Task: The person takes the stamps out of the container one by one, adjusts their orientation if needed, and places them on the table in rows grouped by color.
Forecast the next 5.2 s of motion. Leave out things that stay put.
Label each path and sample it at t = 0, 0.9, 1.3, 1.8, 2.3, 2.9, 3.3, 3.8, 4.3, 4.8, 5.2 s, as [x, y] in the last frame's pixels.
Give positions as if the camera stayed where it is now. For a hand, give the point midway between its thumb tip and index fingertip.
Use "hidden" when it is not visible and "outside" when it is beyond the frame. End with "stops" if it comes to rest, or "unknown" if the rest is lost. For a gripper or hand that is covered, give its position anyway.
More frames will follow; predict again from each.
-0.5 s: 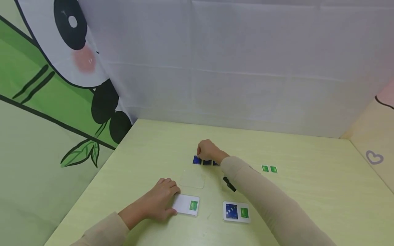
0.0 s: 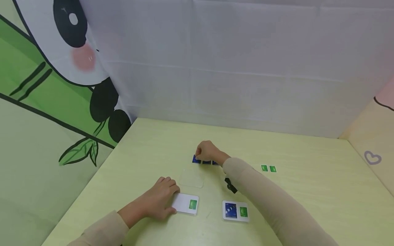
right hand: [191, 158] [197, 161] [196, 167] [197, 171] [198, 174] [198, 179] [198, 185] [195, 191] [192, 197] [191, 198] [189, 199]

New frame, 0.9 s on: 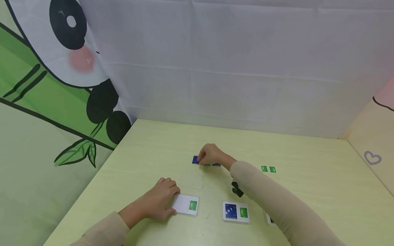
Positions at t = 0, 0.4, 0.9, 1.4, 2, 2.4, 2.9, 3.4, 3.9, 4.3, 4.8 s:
right hand: [194, 163] [193, 168] [194, 173] [194, 176] [195, 181] [194, 187] [190, 193] [188, 200] [186, 200] [185, 202] [184, 204]

